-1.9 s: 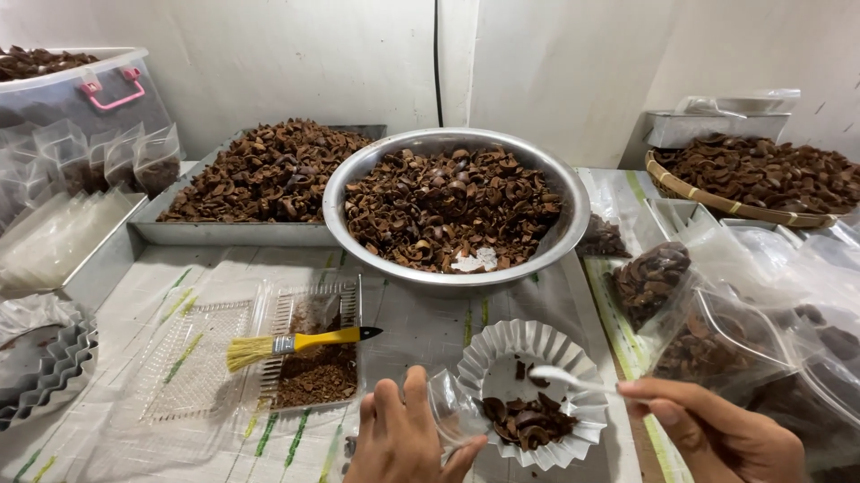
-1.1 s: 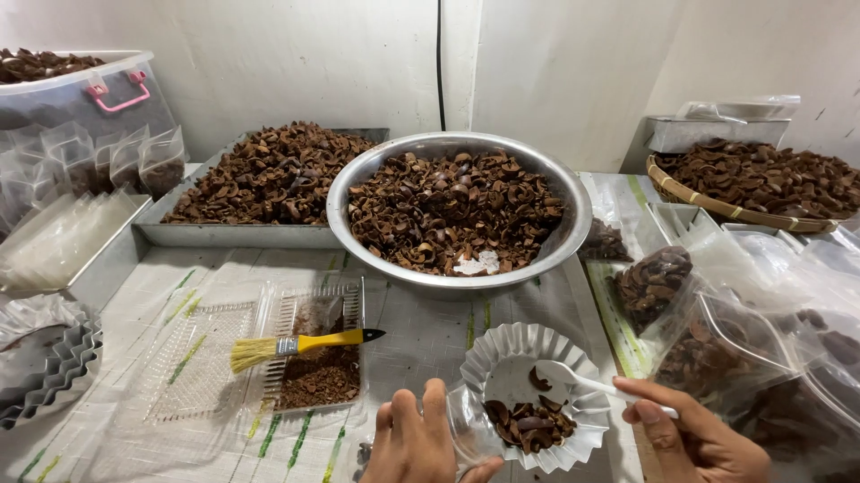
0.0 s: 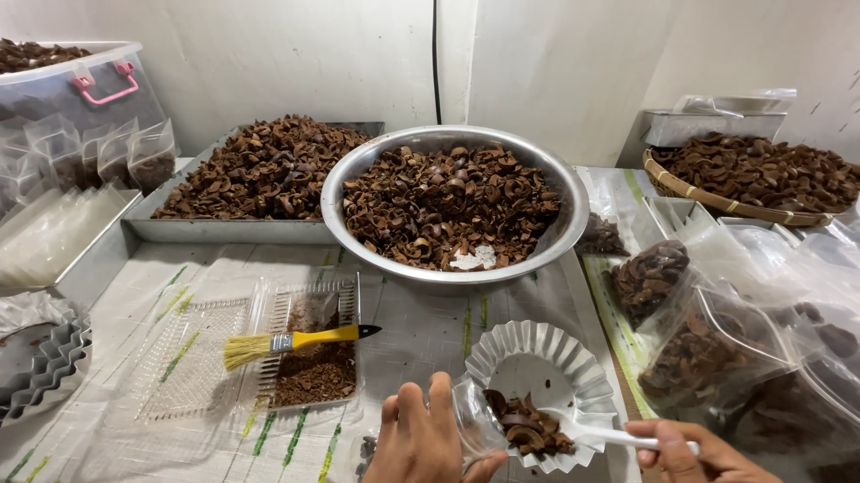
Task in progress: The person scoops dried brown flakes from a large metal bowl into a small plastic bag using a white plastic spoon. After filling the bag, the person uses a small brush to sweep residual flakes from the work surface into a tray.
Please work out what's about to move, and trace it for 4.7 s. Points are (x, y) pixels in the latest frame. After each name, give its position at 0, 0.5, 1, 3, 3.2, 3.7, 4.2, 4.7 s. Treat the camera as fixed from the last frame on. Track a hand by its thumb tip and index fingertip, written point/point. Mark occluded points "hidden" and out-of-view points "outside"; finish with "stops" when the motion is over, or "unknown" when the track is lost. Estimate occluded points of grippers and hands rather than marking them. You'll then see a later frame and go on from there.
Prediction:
small clear plastic zip bag: (469, 427) (464, 422) (462, 420) (537, 395) (545, 382) (552, 383) (553, 373) (559, 370)
left hand: (511, 458)/(443, 379) (505, 453)/(438, 377) (505, 452)/(439, 374) (482, 436)/(484, 431) (486, 401)/(490, 423) (462, 416)/(490, 432) (471, 416)/(497, 445) (488, 404)/(492, 434)

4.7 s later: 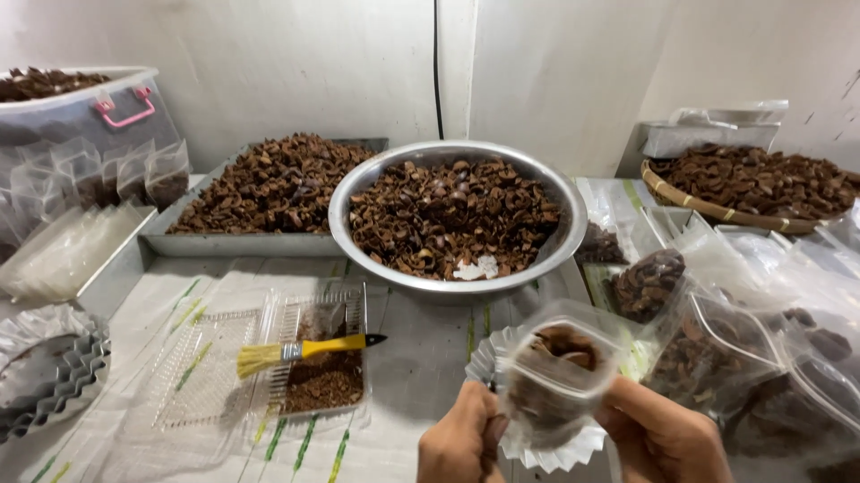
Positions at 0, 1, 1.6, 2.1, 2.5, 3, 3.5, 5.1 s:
small clear plastic zip bag: (556, 378) (568, 400) (562, 390) (541, 394) (554, 416) (569, 419) (561, 404) (517, 436)
left hand: (489, 412)/(492, 442) (472, 443)/(493, 450) (471, 446)/(492, 444) (453, 472)/(480, 458) (524, 442)/(509, 447) (515, 432)/(502, 465) (513, 435)/(504, 462) (484, 434)/(486, 470)
right hand: (559, 422)/(554, 366) (585, 427)/(580, 393) (570, 451)/(566, 380) (585, 442)/(580, 425) (598, 439)/(578, 427) (611, 401)/(582, 406) (577, 438)/(566, 376) (554, 476)/(508, 426)

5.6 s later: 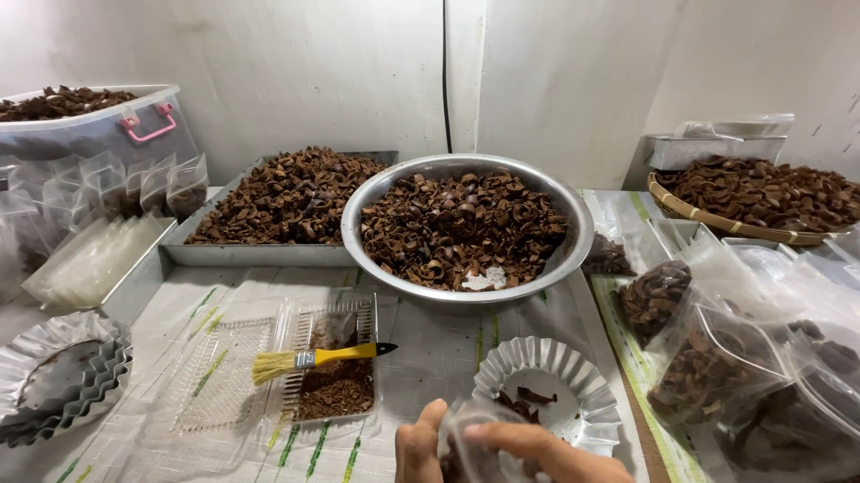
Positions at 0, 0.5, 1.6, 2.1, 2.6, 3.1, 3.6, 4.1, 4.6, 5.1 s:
small clear plastic zip bag: (473, 448) (458, 453) (466, 424) (478, 426) (478, 427) (467, 417) (464, 417) (440, 405) (483, 419) (458, 434)
white plastic spoon: hidden hidden (575, 386) (558, 434) (567, 448) (569, 437) (505, 408) (553, 367) (578, 414) (571, 420)
left hand: (477, 439)/(449, 409) (486, 457)/(425, 428) (500, 449)/(430, 397) (508, 452)/(445, 387) (508, 454)/(446, 384) (503, 444)/(440, 373) (504, 442)/(435, 374) (478, 418)/(412, 364) (500, 445)/(456, 374) (487, 437)/(433, 397)

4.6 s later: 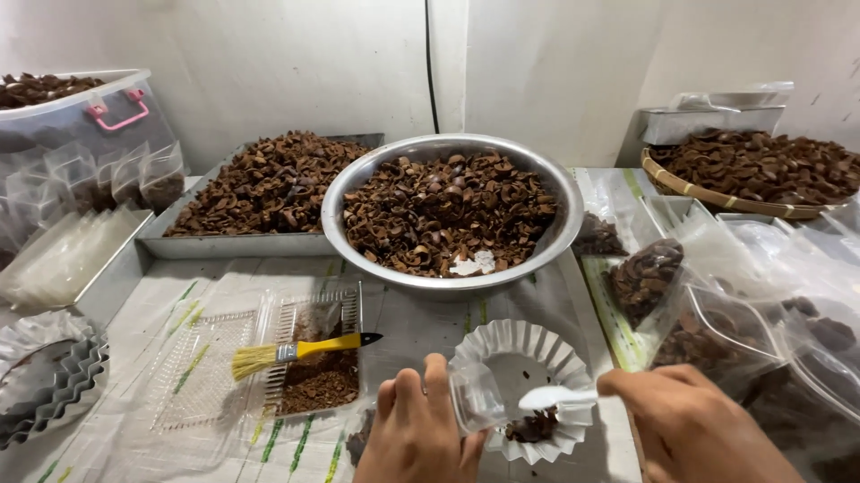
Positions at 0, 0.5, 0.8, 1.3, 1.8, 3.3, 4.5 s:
small clear plastic zip bag: (468, 405) (441, 421) (478, 422) (480, 425) (480, 422) (443, 404) (468, 412)
white plastic spoon: (564, 397) (556, 403) (555, 360) (570, 374) (575, 415) (531, 350) (549, 415)
left hand: (485, 430)/(439, 361) (470, 424)/(415, 385) (469, 426)/(449, 416) (502, 434)/(445, 403) (499, 425)/(445, 395) (481, 426)/(419, 365) (495, 438)/(442, 374)
right hand: (635, 418)/(602, 396) (605, 441)/(588, 395) (633, 383)/(597, 392) (623, 364)/(595, 384) (616, 413)/(608, 428) (568, 382)/(551, 349) (603, 452)/(571, 405)

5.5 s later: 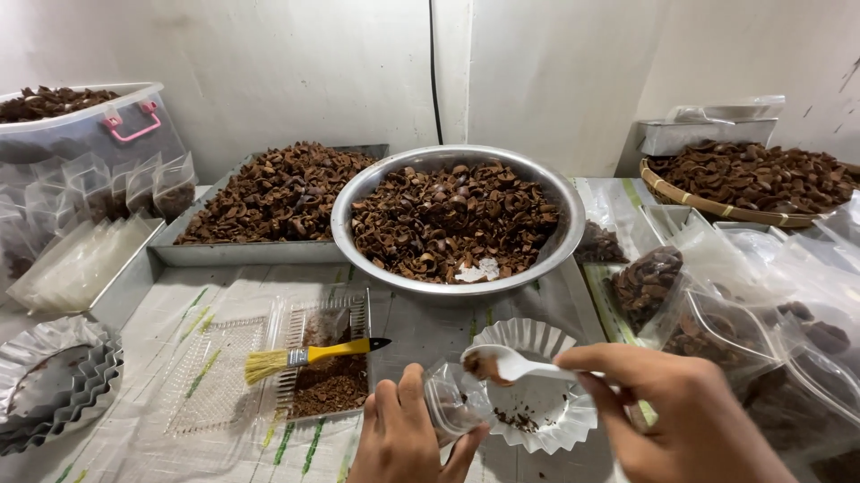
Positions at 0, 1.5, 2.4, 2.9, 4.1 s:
small clear plastic zip bag: (451, 407) (495, 439) (487, 429) (455, 408) (439, 423)
white plastic spoon: (532, 368) (580, 396) (559, 434) (546, 383) (481, 395)
left hand: (483, 426)/(418, 369) (531, 444)/(467, 396) (528, 441)/(460, 384) (492, 424)/(422, 375) (412, 407)/(418, 422)
right hand: (584, 403)/(553, 362) (629, 411)/(611, 403) (605, 442)/(594, 442) (609, 413)/(581, 377) (484, 402)/(489, 359)

